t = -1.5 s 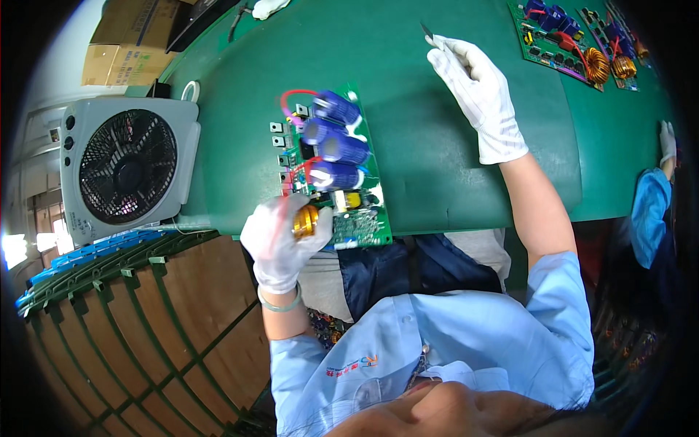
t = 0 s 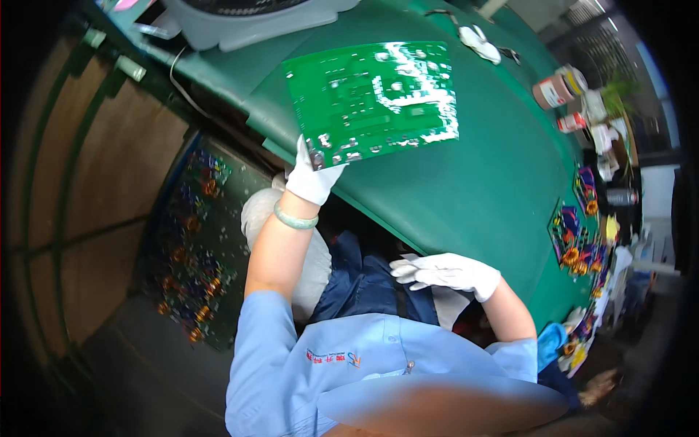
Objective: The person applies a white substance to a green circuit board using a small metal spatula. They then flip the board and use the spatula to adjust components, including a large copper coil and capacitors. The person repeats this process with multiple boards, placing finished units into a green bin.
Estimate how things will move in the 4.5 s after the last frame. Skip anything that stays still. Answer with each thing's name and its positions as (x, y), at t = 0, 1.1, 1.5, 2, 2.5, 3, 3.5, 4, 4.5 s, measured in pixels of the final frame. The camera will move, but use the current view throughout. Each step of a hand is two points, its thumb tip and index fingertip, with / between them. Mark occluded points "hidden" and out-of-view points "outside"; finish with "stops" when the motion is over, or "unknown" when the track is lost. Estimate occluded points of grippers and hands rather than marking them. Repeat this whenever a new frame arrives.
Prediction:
green circuit board with copper coil and capacitors: (374, 101) (395, 150) (391, 149) (384, 150) (384, 150) (387, 149) (390, 145) (395, 148) (396, 151)
left hand: (353, 142)/(348, 114) (343, 165)/(347, 142) (340, 163)/(344, 142) (336, 162)/(340, 141) (336, 163)/(339, 144) (340, 161)/(344, 144) (349, 166)/(352, 150) (372, 166)/(380, 146) (375, 166)/(377, 147)
right hand: (423, 277)/(400, 269) (460, 194)/(451, 180) (460, 197)/(446, 182) (456, 202)/(443, 184) (455, 202)/(443, 185) (459, 199)/(443, 184) (461, 192)/(446, 177) (458, 194)/(447, 179) (459, 197)/(447, 184)

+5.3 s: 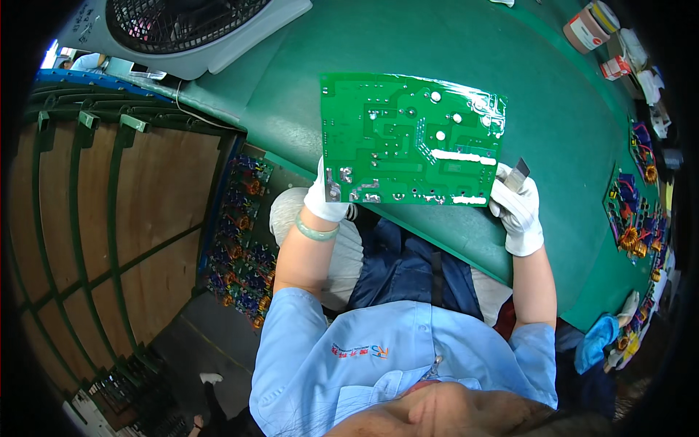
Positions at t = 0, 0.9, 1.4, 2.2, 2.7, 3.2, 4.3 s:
small metal spatula blade: (517, 176) (547, 152) (544, 149) (541, 146) (541, 148) (543, 149) (527, 144)
left hand: (393, 155)/(387, 140) (360, 129)/(370, 134) (332, 128)/(350, 140) (342, 124)/(358, 137) (352, 128)/(364, 137) (350, 124)/(366, 137) (360, 122)/(365, 132)
right hand: (491, 184)/(481, 167) (521, 148)/(511, 136) (518, 148)/(507, 137) (512, 150)/(502, 138) (514, 149)/(504, 145) (515, 149)/(506, 138) (506, 149)/(493, 143)

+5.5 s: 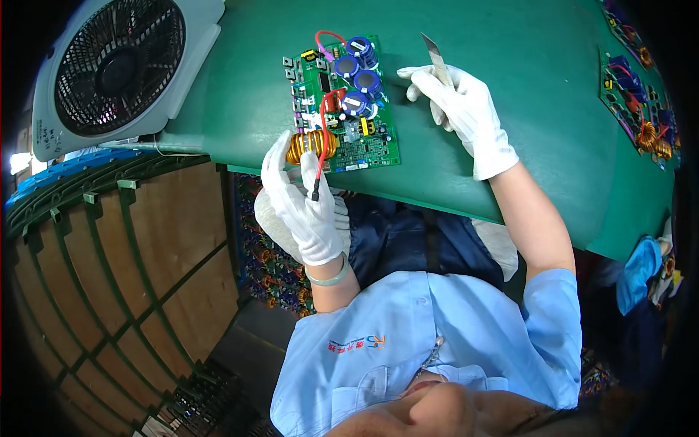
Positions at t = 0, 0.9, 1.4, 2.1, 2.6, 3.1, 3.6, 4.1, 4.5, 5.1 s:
green circuit board with copper coil and capacitors: (343, 107) (343, 107) (343, 107) (341, 107) (325, 104) (241, 154) (220, 233) (305, 220) stops
small metal spatula blade: (437, 60) (435, 62) (439, 61) (434, 63) (441, 63) (444, 55) (466, 42) (483, 30) stops
left hand: (310, 155)/(284, 139) (328, 151)/(292, 131) (326, 160)/(294, 131) (350, 141)/(304, 127) (319, 129)/(287, 132) (244, 201)/(256, 172) (242, 254)/(239, 232) (320, 219)/(317, 227) stops
right hand: (414, 76)/(408, 84) (415, 78)/(405, 81) (418, 77)/(408, 81) (416, 78)/(406, 83) (421, 78)/(410, 79) (422, 72)/(414, 72) (442, 58)/(436, 50) (462, 39)/(458, 34) (487, 28)/(481, 23) (480, 33)/(472, 24)

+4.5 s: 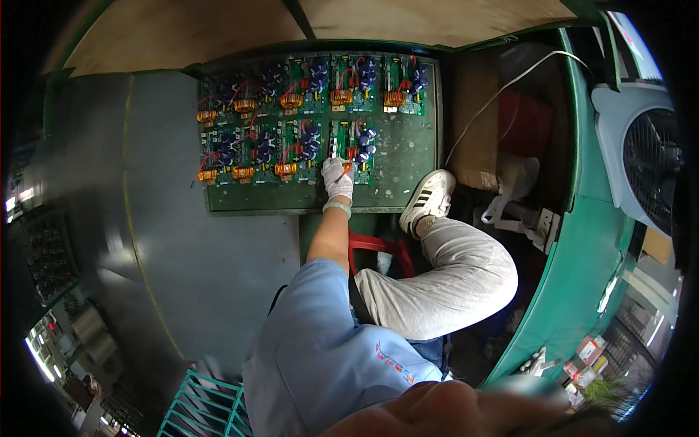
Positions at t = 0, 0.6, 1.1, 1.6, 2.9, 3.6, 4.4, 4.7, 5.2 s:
green circuit board with copper coil and capacitors: (511, 418) (511, 418) (511, 418) (511, 418) (518, 392) (520, 374) stops
small metal spatula blade: (546, 362) (547, 363) (548, 364) (533, 371) (523, 408) (552, 382) (510, 388) (519, 386) (519, 386)
left hand: (351, 168)/(344, 162) (349, 167)/(340, 162) (348, 169)/(329, 160) (371, 209)/(371, 204) (535, 321)/(540, 315) (559, 302)/(560, 294) (523, 365)/(526, 363) (517, 384)/(521, 380) (519, 368)/(524, 369)
right hand: (544, 355)/(544, 349) (545, 358)/(547, 350) (545, 354)/(545, 347) (531, 361)/(532, 350) (514, 410)/(519, 408) (545, 377)/(555, 365) (502, 394)/(501, 385) (507, 394)/(505, 387) (508, 395)/(504, 387)

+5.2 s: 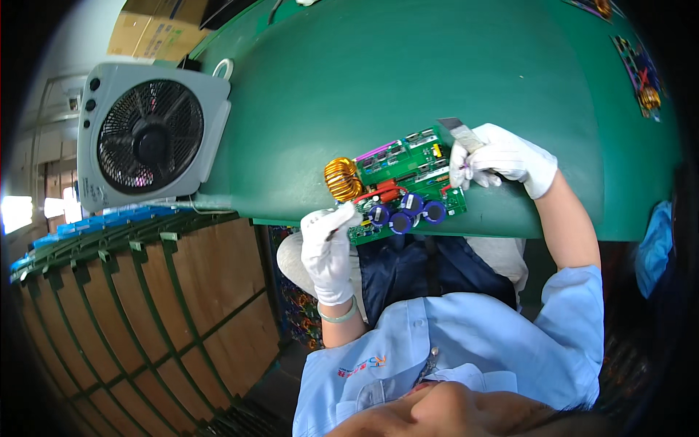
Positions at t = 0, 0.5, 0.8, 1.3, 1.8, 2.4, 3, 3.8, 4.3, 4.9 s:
green circuit board with copper coil and capacitors: (398, 184) (388, 191) (393, 185) (393, 185) (385, 192) (386, 187) stops
small metal spatula blade: (461, 133) (477, 132) (470, 134) (479, 143) (427, 134) (374, 128) (371, 124) (390, 127) (387, 125) (411, 99)
left hand: (349, 224)/(349, 214) (362, 228)/(365, 212) (359, 230)/(357, 219) (361, 240)/(363, 227) (370, 196)/(342, 151) (367, 184)/(346, 145) (366, 183)/(348, 142) (361, 181)/(349, 143) stops
right hand: (471, 164)/(460, 172) (479, 163)/(470, 171) (475, 168)/(466, 175) (480, 175)/(464, 180) (395, 144)/(396, 133) (375, 161)/(386, 141) (376, 138)/(384, 133) (395, 149)/(418, 132) (388, 137)/(411, 128) (400, 120)/(422, 117)

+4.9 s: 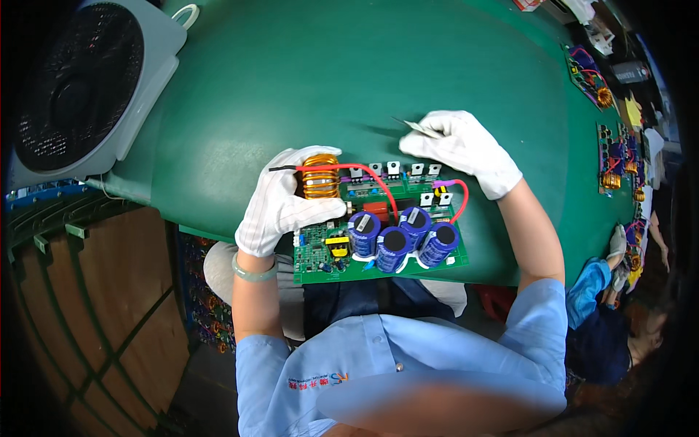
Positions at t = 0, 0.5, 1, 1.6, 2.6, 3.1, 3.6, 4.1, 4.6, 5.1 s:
green circuit board with copper coil and capacitors: (380, 222) (379, 227) (376, 228) (360, 222) (351, 211) (355, 212) (336, 198) (338, 200) (353, 203) (363, 216)
small metal spatula blade: (419, 128) (414, 140) (437, 145) (387, 171) (425, 168) (445, 184) (489, 136) (472, 137) (489, 137) (447, 328)
left hand: (346, 206)/(331, 158) (339, 209)/(327, 157) (338, 212)/(323, 158) (318, 201)/(309, 150) (305, 179)/(305, 142) (304, 174)/(309, 146) (311, 178)/(309, 146) (305, 175)/(311, 148) (323, 174)/(327, 153) (331, 191)/(329, 153)
right hand: (403, 148)/(419, 149) (420, 160)/(436, 157) (416, 170)/(420, 155) (387, 215)/(401, 184) (422, 211)/(419, 193) (436, 222)/(427, 200) (471, 160)/(459, 147) (456, 162)/(446, 149) (478, 161)/(481, 131) (474, 318)/(479, 283)

